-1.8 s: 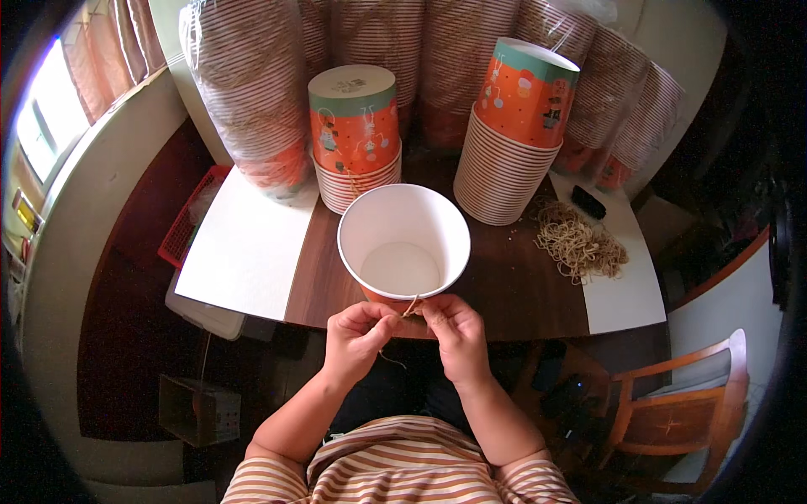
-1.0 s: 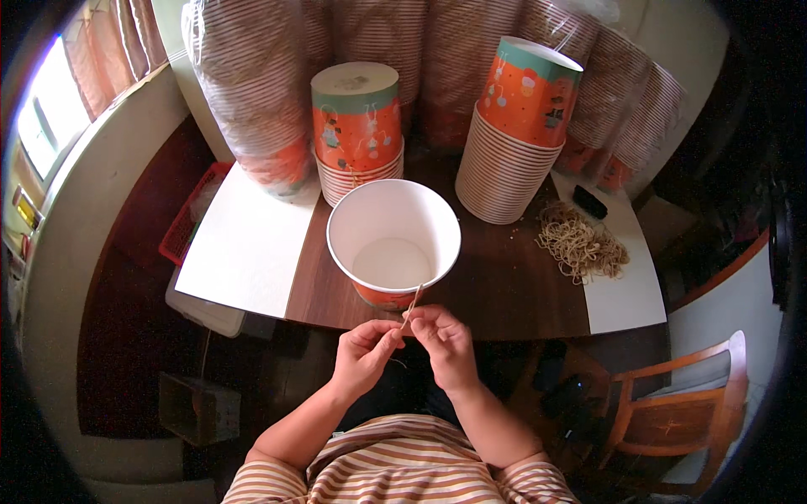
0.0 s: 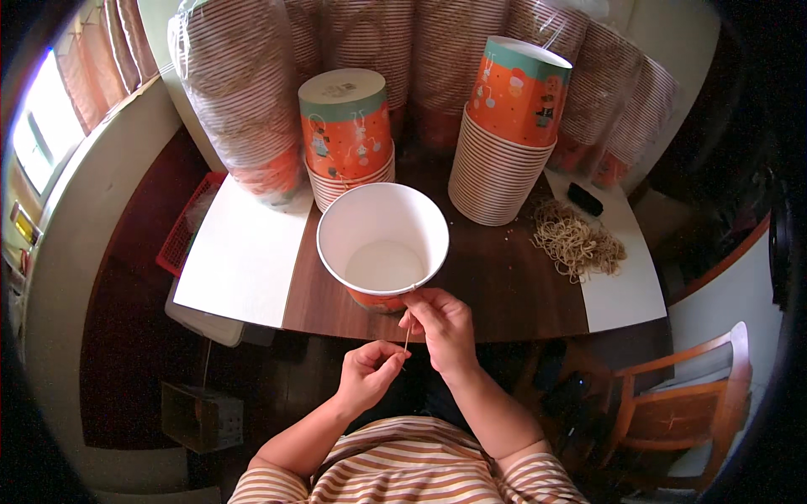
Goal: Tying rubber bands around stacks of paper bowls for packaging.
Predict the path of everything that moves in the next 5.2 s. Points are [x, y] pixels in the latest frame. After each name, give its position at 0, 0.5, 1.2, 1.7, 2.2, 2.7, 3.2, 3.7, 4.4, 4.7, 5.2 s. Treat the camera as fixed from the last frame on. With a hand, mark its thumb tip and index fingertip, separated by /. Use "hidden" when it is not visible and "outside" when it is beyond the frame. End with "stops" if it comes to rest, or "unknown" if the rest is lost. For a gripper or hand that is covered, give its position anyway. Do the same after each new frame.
length of tan twine: [407, 338] [407, 342] [415, 345] [434, 366] [413, 346] [412, 353] [415, 348] [411, 352] [434, 277] [431, 251] [436, 258]
left hand: [400, 354]/[405, 355] [400, 359]/[407, 360] [383, 399]/[397, 408] [366, 388]/[373, 400] [397, 367]/[409, 389] [394, 376]/[403, 387] [399, 379]/[401, 386] [400, 383]/[399, 377] [336, 200]/[337, 177] [346, 208]/[352, 202] [367, 209]/[356, 209]
right hand: [411, 295]/[404, 301] [407, 290]/[402, 301] [383, 418]/[375, 388] [441, 382]/[442, 356] [406, 381]/[400, 368] [413, 373]/[412, 367] [410, 380]/[407, 374] [412, 378]/[414, 370] [445, 221]/[449, 219] [429, 225]/[435, 226] [436, 233]/[440, 233]

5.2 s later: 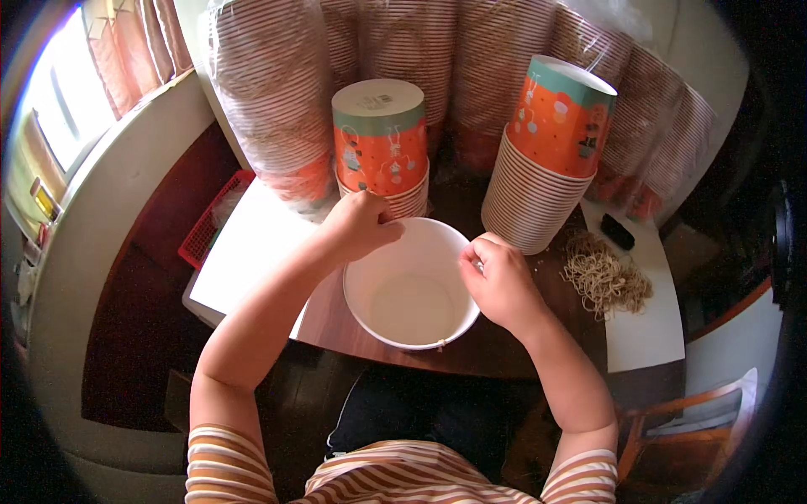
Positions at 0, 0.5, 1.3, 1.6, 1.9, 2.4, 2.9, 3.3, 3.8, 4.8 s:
orange paper bucket with white interior: [412, 283] [449, 304] [465, 323] [465, 322] [466, 322] [465, 323] [465, 323] [465, 327] [481, 323] [481, 323]
length of tan twine: [463, 287] [438, 259] [413, 289] [413, 288] [413, 288] [413, 288] [412, 289] [412, 291] [421, 343] [425, 315]
left hand: [396, 229]/[384, 227] [393, 270]/[400, 260] [391, 286]/[404, 288] [392, 285]/[404, 287] [392, 287]/[404, 287] [393, 288]/[403, 289] [394, 289]/[404, 288] [395, 298]/[402, 287] [379, 366]/[383, 367] [423, 338]/[433, 326]
right hand: [465, 262]/[470, 262] [480, 260]/[484, 258] [423, 290]/[428, 290] [420, 287]/[427, 286] [422, 286]/[429, 287] [421, 285]/[430, 290] [420, 287]/[428, 294] [412, 290]/[420, 297] [434, 392]/[441, 349] [413, 321]/[399, 309]

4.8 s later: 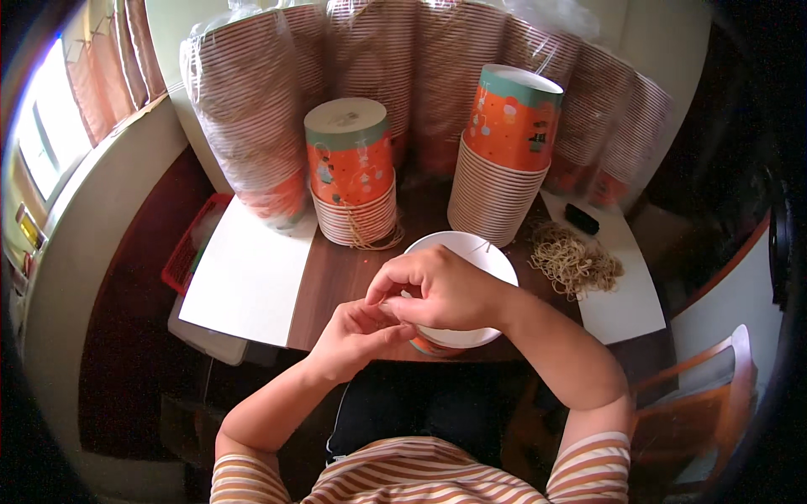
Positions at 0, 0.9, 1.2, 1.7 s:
orange paper bucket with white interior: [460, 292] [460, 292] [438, 298] [399, 298]
length of tan twine: [403, 304] [432, 300] [422, 338] [391, 331]
left hand: [404, 326]/[412, 315] [400, 349]/[399, 341] [408, 367]/[404, 361] [397, 368]/[391, 362]
right hand: [393, 308]/[379, 300] [431, 347]/[437, 344] [436, 369]/[435, 359] [411, 366]/[406, 360]

